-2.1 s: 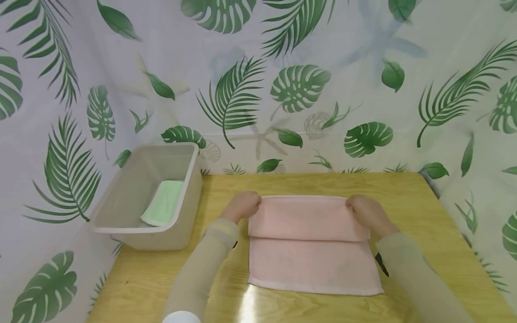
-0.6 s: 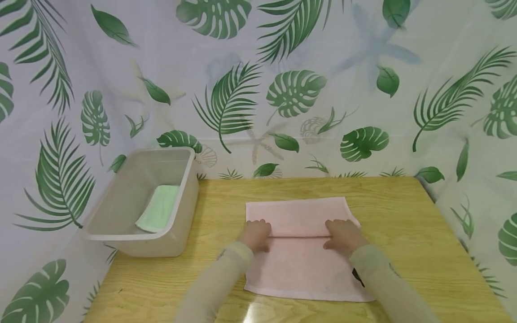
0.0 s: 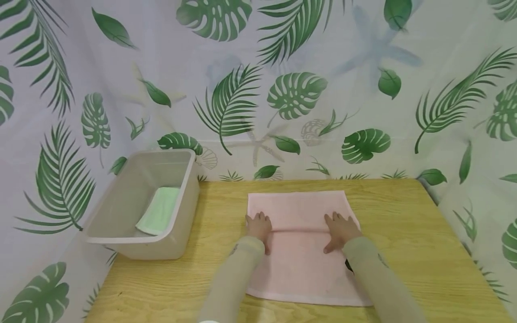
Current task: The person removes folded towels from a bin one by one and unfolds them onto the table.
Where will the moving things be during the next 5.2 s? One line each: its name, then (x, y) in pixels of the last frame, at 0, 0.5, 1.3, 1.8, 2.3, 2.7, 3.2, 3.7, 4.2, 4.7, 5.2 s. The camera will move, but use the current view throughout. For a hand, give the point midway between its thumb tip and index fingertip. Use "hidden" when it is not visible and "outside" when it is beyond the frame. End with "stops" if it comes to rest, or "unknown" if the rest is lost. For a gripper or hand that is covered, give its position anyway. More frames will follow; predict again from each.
pink towel: (303, 240) (302, 239) (303, 236) (304, 236) (303, 235) (303, 236) (305, 237) (323, 235) (340, 234) (340, 234) (347, 233)
right hand: (327, 226) (326, 228) (325, 227) (325, 226) (327, 223) (324, 227) (309, 235) (328, 235) (344, 234) (324, 232) unknown

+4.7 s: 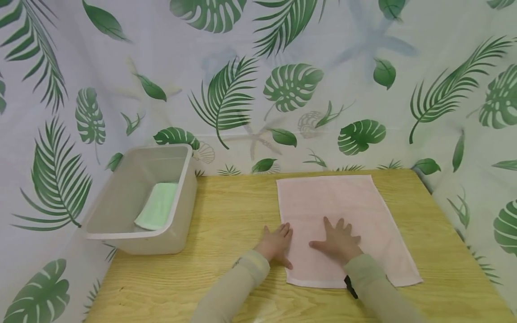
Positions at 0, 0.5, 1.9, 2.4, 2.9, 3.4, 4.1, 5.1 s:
pink towel: (338, 225) (344, 223) (381, 219) stops
beige plastic bin: (145, 200) (145, 200) (145, 200) (145, 200) (145, 200) (145, 200) (148, 200) (161, 200)
left hand: (297, 241) (303, 240) (258, 220) (219, 204) (153, 209) (132, 215) (132, 219) (147, 218)

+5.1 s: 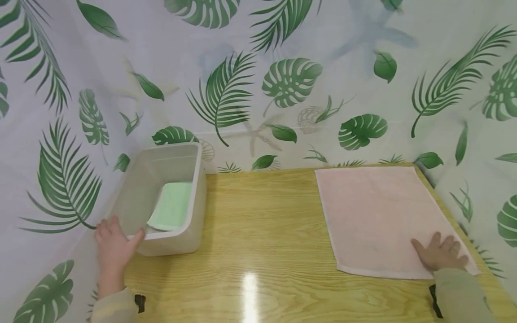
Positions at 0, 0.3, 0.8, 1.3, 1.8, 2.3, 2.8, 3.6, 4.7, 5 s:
beige plastic bin: (161, 199) (163, 199) (163, 201) (165, 201) (176, 202) (197, 201) (201, 203) (203, 203) (242, 208) (254, 211)
left hand: (147, 218) (150, 217) (149, 213) (152, 214) (166, 216) (191, 216) (186, 208) (187, 210) (224, 219) (236, 220)
right hand: (421, 229) (420, 230) (396, 222) (381, 226) unknown

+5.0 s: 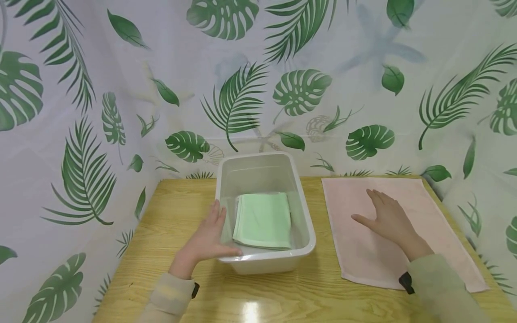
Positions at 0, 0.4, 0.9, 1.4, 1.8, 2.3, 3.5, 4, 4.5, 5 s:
beige plastic bin: (263, 214) (275, 216) (286, 218) (297, 221) stops
folded green towel: (263, 220) (263, 220) (263, 220) (263, 220) (263, 220) (263, 220) (281, 222) stops
left hand: (244, 223) (255, 225) unknown
right hand: (360, 199) (352, 183) (334, 154) (298, 149) (281, 170) (279, 191) (275, 206) stops

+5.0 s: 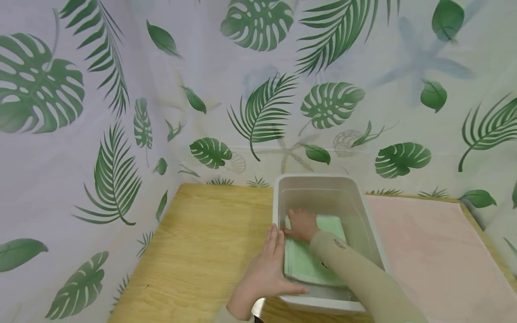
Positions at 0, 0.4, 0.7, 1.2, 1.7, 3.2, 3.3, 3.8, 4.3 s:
beige plastic bin: (327, 242) (327, 242) (327, 242) (327, 242) (326, 245) (306, 243) (299, 242) (282, 240) (281, 239)
folded green towel: (316, 249) (316, 245) (316, 238) (320, 223) (322, 214) (408, 205) (409, 207) (398, 220) (390, 229)
left hand: (299, 249) (300, 248) (300, 248) (301, 249) (298, 248) (277, 245) (272, 245) (254, 243) (258, 238)
right hand: (292, 218) (295, 213) (299, 207) (305, 196) (311, 186) (397, 156) (398, 159) (389, 177) (383, 186)

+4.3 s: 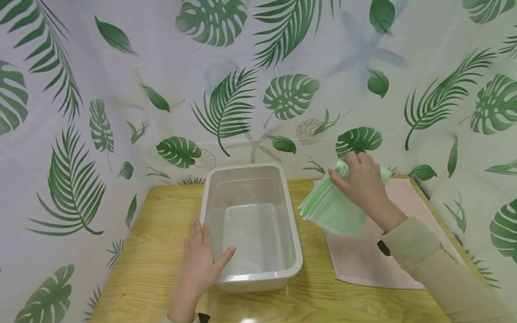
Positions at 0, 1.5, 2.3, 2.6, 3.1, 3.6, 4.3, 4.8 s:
beige plastic bin: (250, 226) (217, 224) (188, 222) (185, 222) hidden hidden (184, 222) (180, 219)
folded green towel: (339, 203) (322, 225) (300, 240) (294, 238) (289, 236) stops
left hand: (231, 229) (208, 234) (180, 230) (176, 229) unknown
right hand: (340, 169) (321, 191) (290, 213) (281, 215) (274, 212) (279, 209) (282, 219) (291, 235)

